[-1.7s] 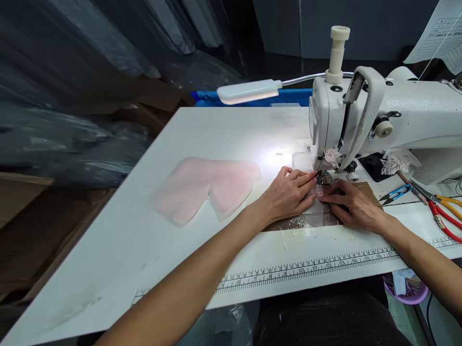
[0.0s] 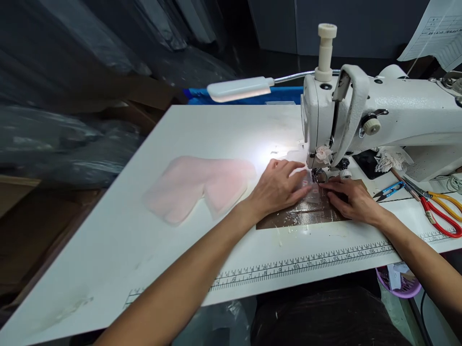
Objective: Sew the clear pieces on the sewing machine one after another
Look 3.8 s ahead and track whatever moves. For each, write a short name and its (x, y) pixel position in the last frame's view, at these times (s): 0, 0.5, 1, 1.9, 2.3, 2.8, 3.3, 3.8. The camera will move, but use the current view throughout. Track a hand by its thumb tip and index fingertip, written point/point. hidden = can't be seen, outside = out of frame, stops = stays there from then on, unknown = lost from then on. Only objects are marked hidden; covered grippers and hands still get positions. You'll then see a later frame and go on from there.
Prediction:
sheer pale pink fabric piece: (308, 188) (309, 183) (307, 181) (307, 179) (308, 179) (306, 176) (304, 174) (303, 173)
left hand: (308, 182)/(306, 174) (312, 199)/(313, 200) (312, 196)/(311, 200) (313, 195)/(314, 199) (315, 196)/(312, 199) (313, 206)/(313, 203) (308, 204)/(313, 194) (308, 202)/(313, 189)

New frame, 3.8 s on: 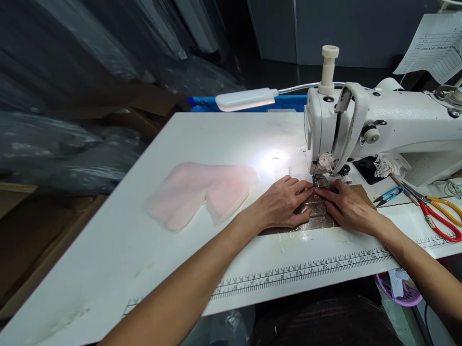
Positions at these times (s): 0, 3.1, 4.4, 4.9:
sheer pale pink fabric piece: (305, 179) (297, 170) (294, 163) (303, 170)
left hand: (310, 207)/(314, 194) (295, 163)/(286, 163) (279, 158)/(288, 149) (296, 175)/(301, 166)
right hand: (324, 201)/(312, 191) (367, 169)/(363, 189) unknown

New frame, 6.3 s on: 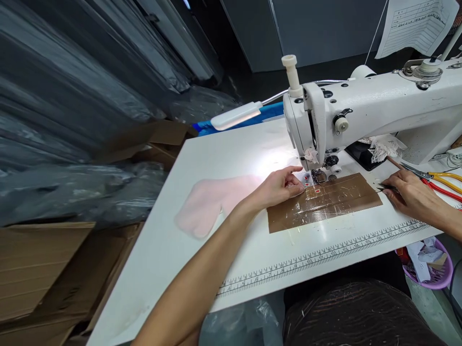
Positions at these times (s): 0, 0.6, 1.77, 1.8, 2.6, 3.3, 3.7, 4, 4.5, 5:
sheer pale pink fabric piece: (303, 183) (300, 195) (301, 194) (301, 194) (299, 190) (302, 189) stops
blue thread snips: (391, 189) (331, 187) (321, 186) (321, 186) (328, 176) (323, 175) (322, 175) hidden hidden hidden
left hand: (305, 190)/(303, 173) (310, 182)/(304, 174) (309, 182)/(300, 174) (309, 181)/(300, 174) (307, 183)/(297, 170) (313, 186)/(307, 169) stops
right hand: (385, 187)/(380, 186) (328, 191)/(325, 198) (312, 185)/(320, 189) (311, 184)/(320, 189) (320, 173)/(329, 194) (318, 175)/(327, 191) (317, 176)/(326, 193) (315, 178)/(323, 191) (314, 179)/(321, 188) (314, 180)/(322, 192)

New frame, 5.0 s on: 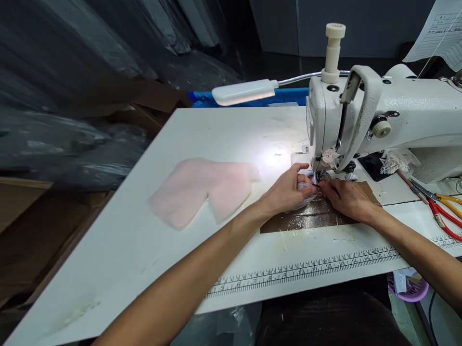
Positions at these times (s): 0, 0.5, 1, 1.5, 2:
sheer pale pink fabric piece: (307, 191) (306, 192) (299, 190) (291, 194) (290, 193)
left hand: (316, 190)/(312, 170) (316, 189)/(310, 168) (309, 192)/(303, 165) (303, 185)/(301, 169) (288, 186)/(292, 168)
right hand: (319, 183)/(325, 196) (318, 184)/(324, 191) (341, 186)/(346, 198) (299, 187)/(296, 181) (309, 182)/(305, 185)

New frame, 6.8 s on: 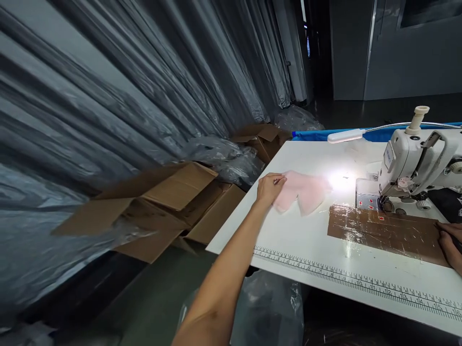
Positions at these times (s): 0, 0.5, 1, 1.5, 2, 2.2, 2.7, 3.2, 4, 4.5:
sheer pale pink fabric piece: (295, 190) (302, 196) (383, 258) (384, 224) (389, 225) (370, 220) stops
blue thread snips: (449, 234) (460, 237) outside stops
left hand: (284, 178)/(286, 179) (302, 186)/(305, 186) (395, 256)/(412, 238) (363, 218)/(371, 207) (377, 238)/(376, 228) (369, 228)/(365, 209) (365, 216)/(353, 198) (361, 216)/(350, 198) stops
right hand: (439, 234)/(434, 228) (442, 233)/(437, 225) (373, 253)/(371, 250) (396, 222)/(399, 224) (396, 227)/(398, 225) (367, 218)/(364, 215) (385, 222)/(371, 213) (391, 226)/(376, 220) (394, 228)/(378, 222) (395, 234)/(378, 231)

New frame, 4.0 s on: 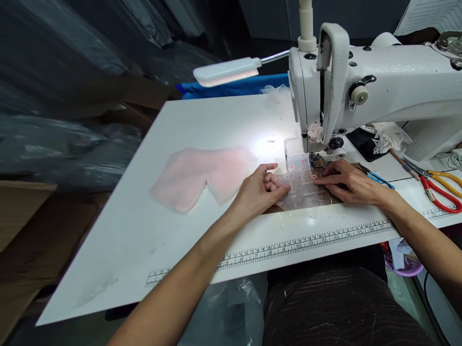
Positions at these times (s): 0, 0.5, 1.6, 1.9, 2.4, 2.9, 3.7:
left hand: (291, 187)/(279, 167) (290, 187)/(279, 167) (307, 176)/(310, 165) (305, 177)/(310, 167) (306, 178)/(311, 168) (306, 178)/(312, 168) (307, 187)/(312, 179)

